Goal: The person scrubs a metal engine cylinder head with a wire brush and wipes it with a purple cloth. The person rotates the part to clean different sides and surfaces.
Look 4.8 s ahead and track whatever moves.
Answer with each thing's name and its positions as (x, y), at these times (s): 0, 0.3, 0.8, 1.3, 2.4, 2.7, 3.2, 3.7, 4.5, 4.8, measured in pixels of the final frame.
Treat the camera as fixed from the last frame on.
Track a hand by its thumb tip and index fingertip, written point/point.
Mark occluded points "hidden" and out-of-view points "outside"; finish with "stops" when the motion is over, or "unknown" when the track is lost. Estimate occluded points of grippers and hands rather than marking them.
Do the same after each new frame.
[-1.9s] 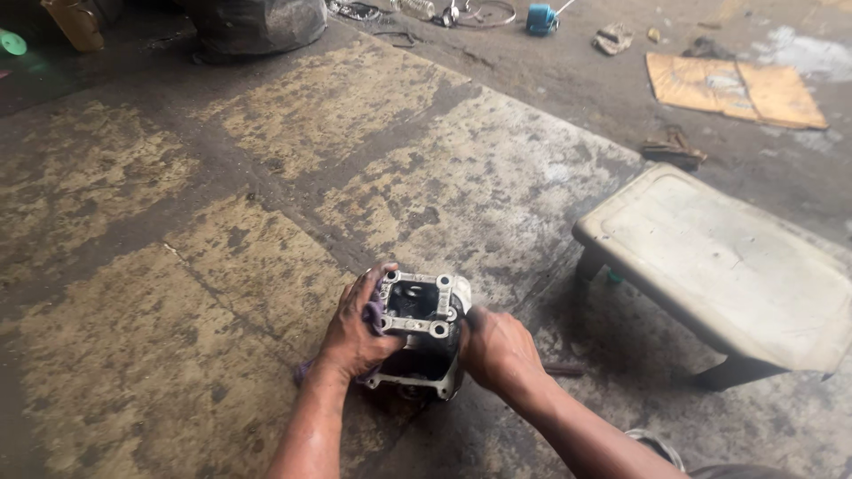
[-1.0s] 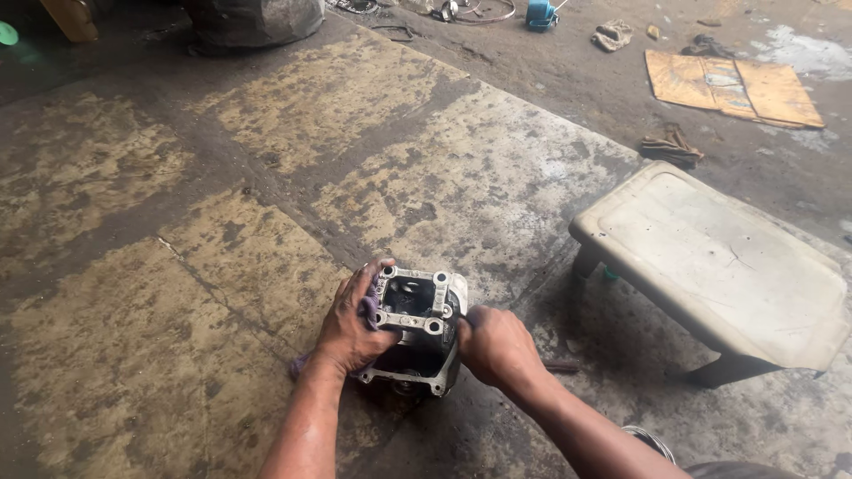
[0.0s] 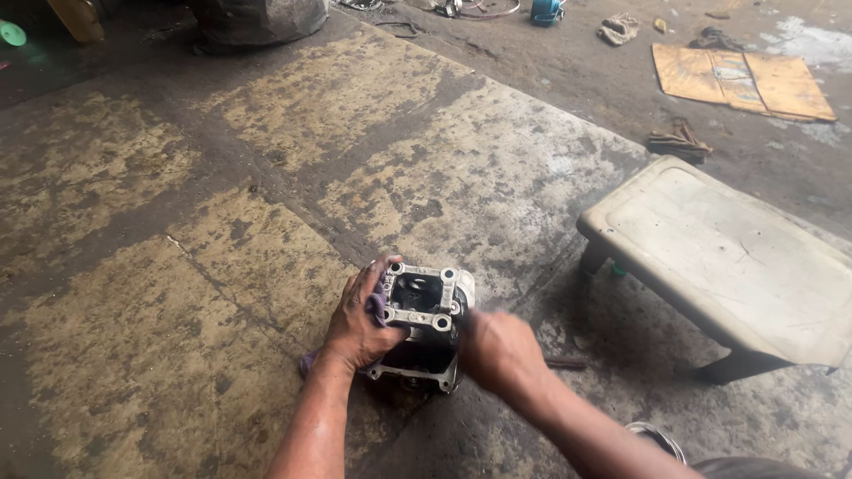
purple cloth: (375, 306) (375, 310) (378, 310) (380, 311) (380, 314) (383, 311) (382, 311) (383, 314) (386, 308) (409, 303)
flat metal scrubbing tool: (465, 321) (462, 331) (464, 323) (468, 320) (468, 329) (478, 324) (484, 312) (477, 327) (502, 304) (506, 333)
left hand: (407, 333)/(393, 259) (406, 334)/(392, 258) (409, 335)/(389, 257) (411, 336)/(394, 262) (410, 340)/(394, 265) (410, 342)/(390, 265) (413, 335)/(401, 263) (415, 334)/(398, 263) (415, 335)/(393, 259) (419, 330)/(415, 253)
right hand: (467, 329)/(475, 343) (471, 320)/(480, 354) (482, 314)/(484, 341) (474, 313)/(480, 338) (477, 324)/(485, 357) (481, 330)/(494, 348) (483, 310)/(487, 306) (484, 317)/(487, 345) (506, 305)/(502, 304) (513, 331)/(509, 336)

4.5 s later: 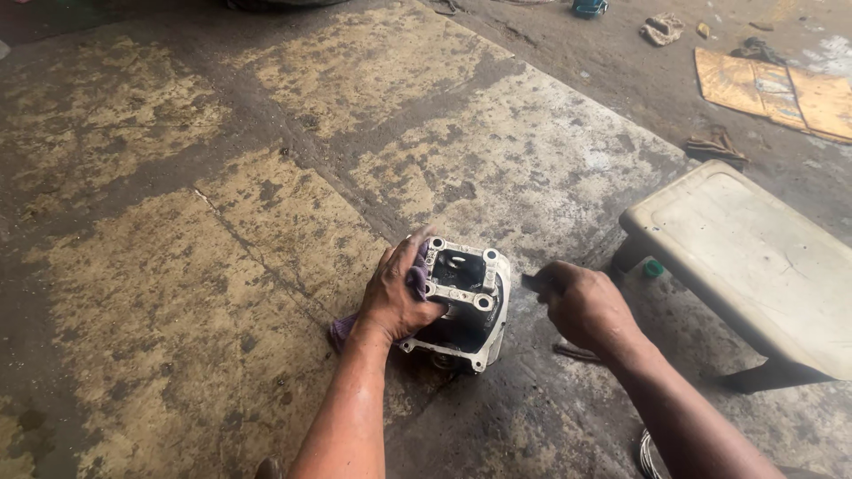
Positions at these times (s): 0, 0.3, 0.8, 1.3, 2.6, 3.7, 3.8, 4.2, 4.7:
metal engine cylinder head: (457, 305) (467, 305) (489, 296) (492, 293) (490, 294) stops
purple cloth: (417, 278) (442, 275) (381, 277) (381, 276) (377, 281) (375, 287) (377, 279) (377, 284) (374, 287)
flat metal scrubbing tool: (537, 283) (536, 313) (534, 312) (526, 322) (527, 324) (525, 322) (515, 326) (524, 324) (531, 310)
left hand: (443, 307)/(428, 230) (449, 302)/(451, 225) (465, 306)/(490, 217) (462, 299)/(490, 216) (456, 297)/(481, 214) (455, 301)/(483, 217) (457, 298)/(485, 215) (459, 298)/(482, 219) (456, 298)/(477, 215)
right hand: (541, 284)/(535, 284) (544, 312)/(538, 317) (541, 318)/(532, 310) (533, 325)/(525, 330) (529, 331)/(523, 335) (533, 329)/(528, 340) (528, 330)/(527, 348) (533, 330)/(529, 341) (537, 324)/(525, 315)

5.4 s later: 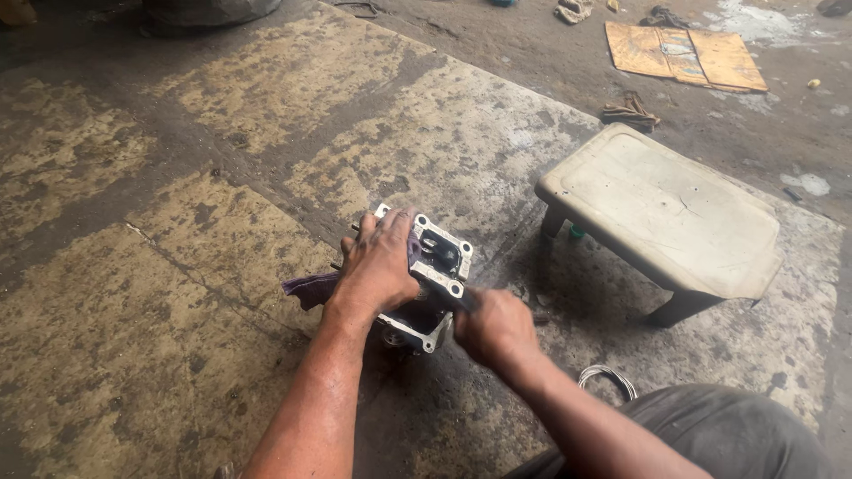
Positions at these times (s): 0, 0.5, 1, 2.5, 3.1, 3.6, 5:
metal engine cylinder head: (421, 279) (422, 276) (396, 287) (385, 280) (391, 289) (393, 283) (382, 281)
purple cloth: (317, 287) (319, 284) (361, 260) (301, 303) (436, 253) (483, 268) (487, 291)
flat metal scrubbing tool: (461, 302) (464, 301) (484, 289) (448, 280) (511, 363) stops
left hand: (400, 287)/(409, 206) (399, 284)/(409, 202) (367, 289)/(369, 217) (415, 286)/(366, 240) (401, 197)/(396, 198) (391, 220)/(364, 211) (418, 250)/(375, 219)
right hand: (471, 313)/(468, 326) (466, 311)/(460, 307) (481, 293)/(475, 288) (452, 280)/(453, 287) (453, 258)/(450, 268) (500, 252)/(489, 232) (479, 300)/(459, 292)

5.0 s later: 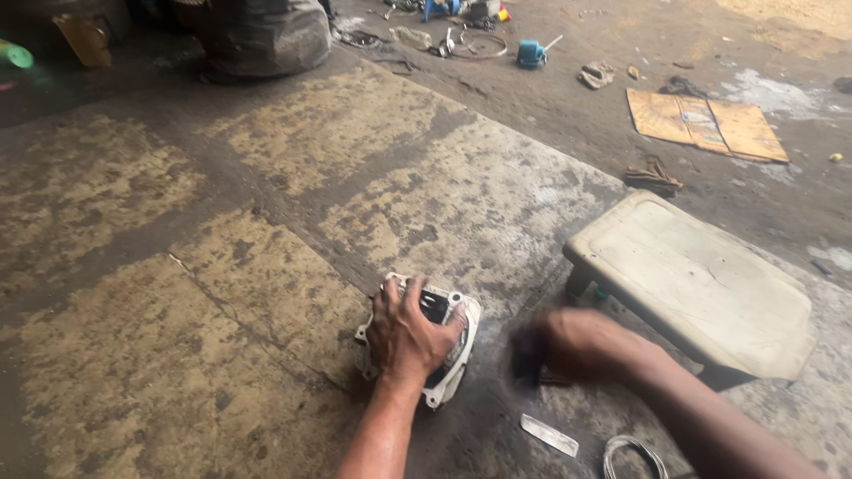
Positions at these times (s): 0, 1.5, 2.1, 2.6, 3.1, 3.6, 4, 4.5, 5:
purple cloth: (527, 357) (463, 460) (457, 380) (470, 273) (323, 292) (482, 308) (361, 291) (392, 329) (395, 328)
flat metal scrubbing tool: (549, 435) (549, 435) (549, 435) (549, 435) (548, 435) (503, 316) (496, 328) (477, 333) (477, 348)
left hand: (458, 310)/(416, 276) (457, 313)/(419, 279) (461, 308)/(419, 277) (508, 282)/(489, 249) (344, 295)/(320, 287) (486, 307)/(494, 290) (420, 310)/(370, 288) (455, 360)/(390, 309) (455, 367)/(392, 310)
right hand: (521, 366)/(498, 355) (488, 458)/(458, 449) (442, 407)/(439, 390) (540, 281)/(467, 285) (544, 437)/(560, 423) (486, 323)/(480, 314) (513, 328)/(498, 324) (485, 332)/(481, 341) (479, 338)/(484, 356)

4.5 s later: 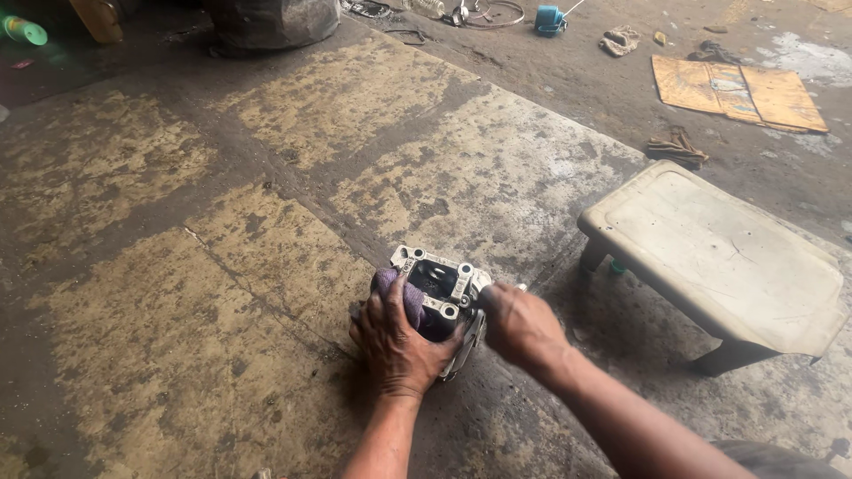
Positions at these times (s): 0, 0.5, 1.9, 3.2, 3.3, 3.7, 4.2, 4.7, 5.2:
flat metal scrubbing tool: (486, 299) (485, 314) (479, 325) (492, 303) (490, 310) (476, 320) (471, 327) (471, 322) (481, 317)
right hand: (495, 300)/(490, 309) (488, 305)/(492, 323) (484, 315)/(488, 337) (497, 311)/(504, 310) (501, 311)/(504, 316) (480, 323)/(485, 341) (471, 319)/(470, 337) (473, 319)/(476, 341) (485, 319)/(488, 333)

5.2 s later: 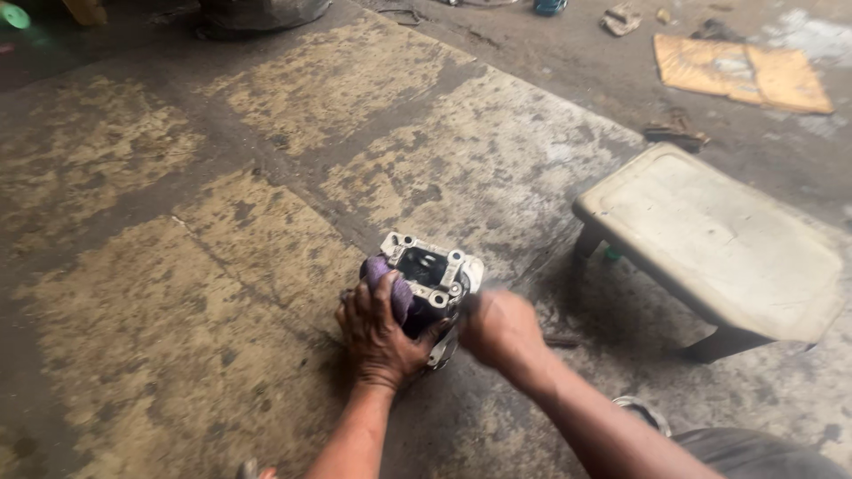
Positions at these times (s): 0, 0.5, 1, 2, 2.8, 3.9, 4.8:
purple cloth: (390, 285) (388, 284) (390, 278) (391, 284) (382, 289) (392, 287) (417, 297)
flat metal scrubbing tool: (469, 305) (466, 294) (468, 285) (472, 287) (518, 284) (481, 306) (503, 305)
left hand: (446, 324)/(386, 271) (447, 322)/(386, 269) (446, 320)/(388, 269) (449, 326)/(388, 273) (449, 334)/(383, 263) (447, 324)/(395, 267) (452, 296)/(404, 293)
right hand: (473, 306)/(477, 320) (474, 298)/(483, 316) (480, 296)/(485, 306) (482, 296)/(485, 301) (532, 288)/(519, 287) (478, 313)/(471, 314) (512, 307)/(510, 302)

